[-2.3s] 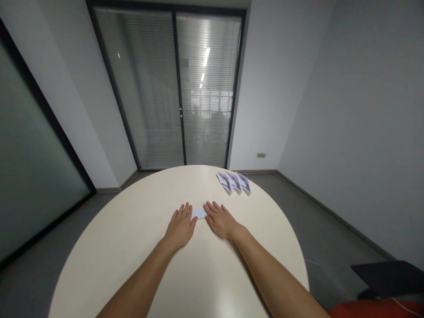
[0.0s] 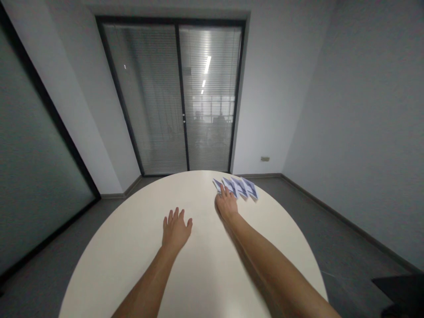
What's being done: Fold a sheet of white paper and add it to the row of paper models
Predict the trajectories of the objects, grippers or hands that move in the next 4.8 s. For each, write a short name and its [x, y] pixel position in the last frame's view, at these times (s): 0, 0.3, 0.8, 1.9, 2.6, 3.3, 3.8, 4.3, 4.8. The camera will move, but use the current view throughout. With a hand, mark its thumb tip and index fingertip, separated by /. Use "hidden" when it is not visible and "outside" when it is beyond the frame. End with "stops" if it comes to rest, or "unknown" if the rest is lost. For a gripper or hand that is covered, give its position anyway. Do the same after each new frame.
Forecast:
white paper boat: [219, 186] [224, 190] [224, 190] [222, 192] [201, 210] [201, 213] [201, 214] [204, 216] [211, 217]
left hand: [189, 220]/[182, 211] [199, 227]/[196, 214] [205, 231]/[201, 216] [203, 234]/[199, 218] [193, 215]/[181, 201] [185, 213]/[186, 212] [180, 213]/[182, 214] [184, 219]/[191, 215] [197, 224]/[201, 219]
right hand: [220, 200]/[216, 197] [210, 218]/[210, 211] unknown

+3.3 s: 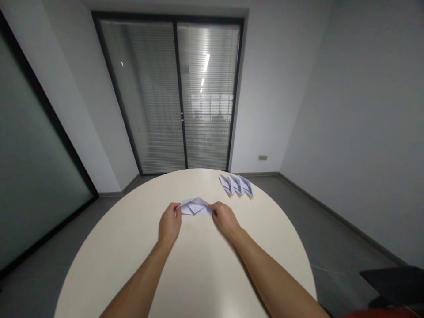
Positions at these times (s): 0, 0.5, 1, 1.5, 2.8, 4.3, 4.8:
white paper boat: [195, 208] [195, 208] [198, 210] [204, 210] [200, 216] [191, 214] [196, 207]
left hand: [179, 207]/[181, 206] [175, 207]/[177, 209] [178, 213]/[186, 210] [191, 218]/[195, 213] [182, 217]/[189, 210] [170, 203]/[169, 204] [171, 202]/[169, 203]
right hand: [216, 213]/[206, 208] [212, 202]/[209, 204] [214, 199]/[213, 201] [219, 194]/[218, 197] [220, 219]/[206, 206] [223, 251]/[235, 267] unknown

